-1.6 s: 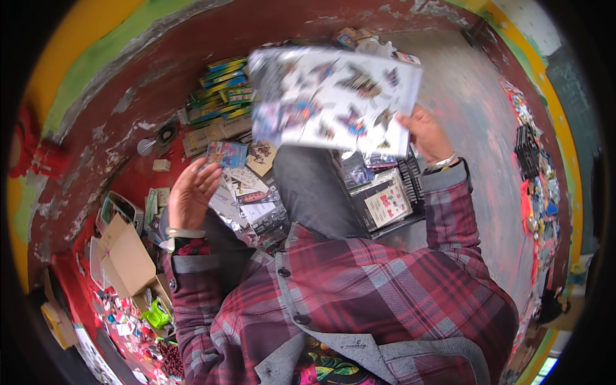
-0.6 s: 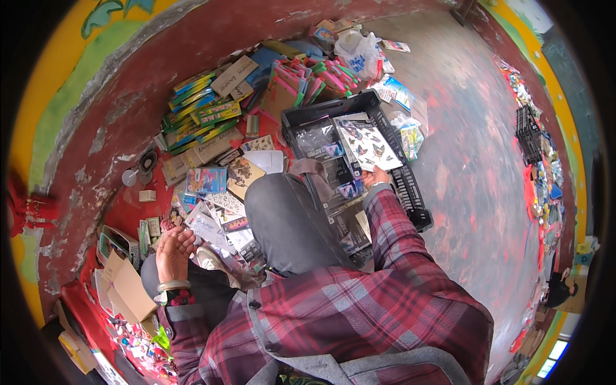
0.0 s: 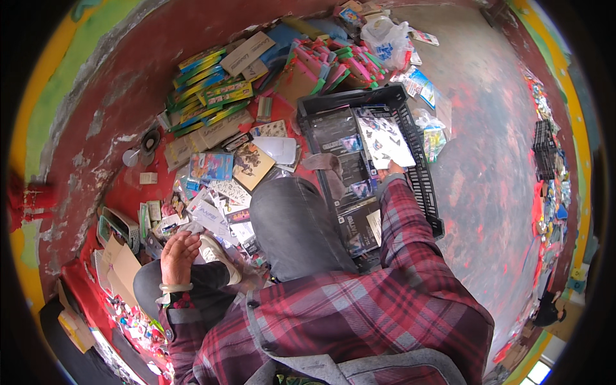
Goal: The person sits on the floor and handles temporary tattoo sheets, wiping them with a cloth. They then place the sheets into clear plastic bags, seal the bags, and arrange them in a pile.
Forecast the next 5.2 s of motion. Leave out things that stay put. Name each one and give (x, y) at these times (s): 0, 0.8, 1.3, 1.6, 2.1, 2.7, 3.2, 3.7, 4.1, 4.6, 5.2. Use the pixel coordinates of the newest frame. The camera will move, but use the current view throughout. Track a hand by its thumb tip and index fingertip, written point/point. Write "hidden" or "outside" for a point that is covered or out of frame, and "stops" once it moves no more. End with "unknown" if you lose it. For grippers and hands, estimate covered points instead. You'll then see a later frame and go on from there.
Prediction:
skull tattoo sheet pack: hidden hidden hidden hidden hidden (237, 194) (153, 200) (69, 231) (182, 218) (226, 235) (219, 238)
stack of plastic-wrapped tattoo sheets: hidden (263, 225) (263, 225) (263, 225) (273, 220) (258, 216) (182, 245) (127, 281) (181, 287) (227, 280) (232, 275)
left hand: (179, 238)/(187, 234) (241, 246)/(243, 246) (241, 227)/(239, 228) (235, 215)/(233, 218) (248, 207)/(255, 209) (233, 210)/(230, 209) (151, 236)/(151, 230) (107, 299)/(106, 282) (131, 261)/(141, 237) (180, 261)/(170, 226) (182, 277)/(160, 266)
right hand: (393, 159)/(389, 158) (220, 99)/(224, 81) (188, 166)/(188, 156) (188, 182)/(190, 177) (190, 190)/(187, 185) (188, 178)/(184, 177) (199, 155)/(195, 155) (381, 104)/(370, 96) (332, 169)/(338, 151) (330, 158)/(329, 155) (323, 162)/(333, 157)

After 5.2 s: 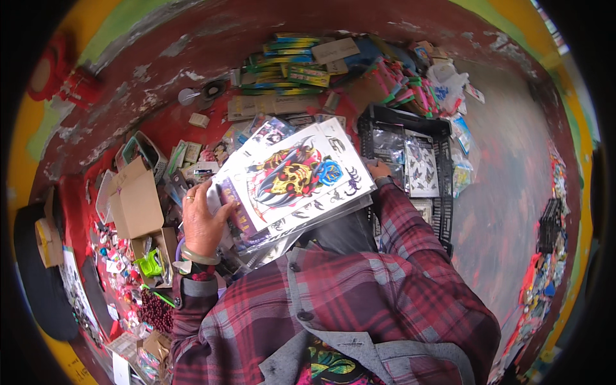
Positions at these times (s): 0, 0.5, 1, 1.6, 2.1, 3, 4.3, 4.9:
skull tattoo sheet pack: (286, 179) (284, 182) (283, 180) (281, 180) (274, 194) (260, 203) (274, 188) (273, 183)
grey wiping cloth: hidden (407, 167) (391, 193) (348, 172) (361, 186) (242, 191) (325, 139) (266, 187)
left hand: (229, 205)/(210, 185) (229, 204)/(216, 197) (230, 204)/(219, 189) (241, 210)/(223, 190) (206, 214)/(215, 192) (191, 200)/(227, 183) (215, 199)/(235, 186) (214, 199)/(233, 189)
right hand: (367, 164)/(375, 163) (429, 167)/(423, 161) (410, 143)/(390, 138) (329, 147)/(330, 143) (341, 149)/(337, 145) (228, 201)/(221, 188) (334, 137)/(329, 130) (258, 250)/(230, 239)

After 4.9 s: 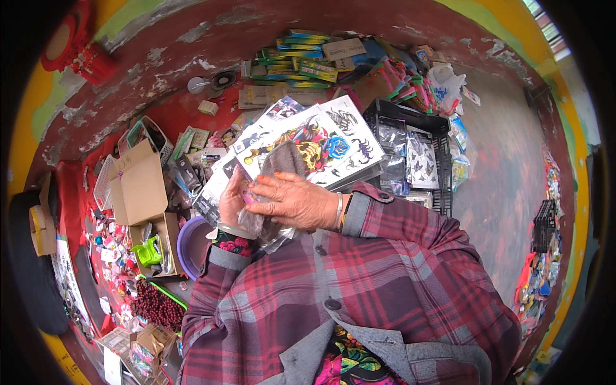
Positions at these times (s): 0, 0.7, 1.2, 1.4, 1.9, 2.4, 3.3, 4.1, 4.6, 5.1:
skull tattoo sheet pack: (294, 156) (290, 156) (278, 155) (293, 99) (295, 140) (290, 164) (287, 169) (292, 163) (295, 163) (291, 157)
grey wiping cloth: (281, 166) (381, 116) (363, 156) (353, 137) (344, 180) (365, 135) (304, 121) (307, 161) (350, 128) (241, 196)
left hand: (233, 169)/(253, 160) (234, 170)/(250, 157) (225, 169)/(251, 149) (194, 174)/(238, 139) (234, 177)/(256, 147) (259, 181)/(270, 166) (251, 173)/(266, 162) (246, 172)/(263, 161) (245, 172)/(262, 161) (221, 176)/(256, 163)
right hand: (276, 220)/(251, 206) (399, 121)/(390, 101) (314, 183)/(301, 164) (348, 130)/(352, 126) (341, 134)/(330, 136) (380, 102)/(365, 96) (319, 129)/(307, 114) (327, 168)/(307, 153) (365, 134)/(357, 119) (273, 194)/(248, 184)

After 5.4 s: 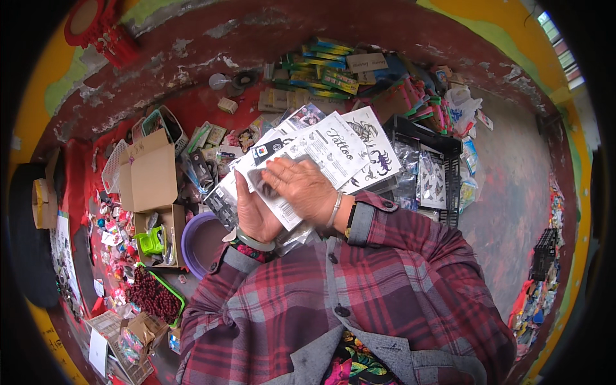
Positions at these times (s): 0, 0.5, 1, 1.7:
grey wiping cloth: (264, 180) (250, 178) (283, 172) (372, 112)
left hand: (235, 172)/(274, 157) (290, 198)/(295, 175) (274, 183)/(291, 171) (264, 175)/(283, 164)
right hand: (284, 190)/(268, 173) (272, 190)/(255, 175) (305, 196)/(291, 180) (388, 137)/(380, 113)

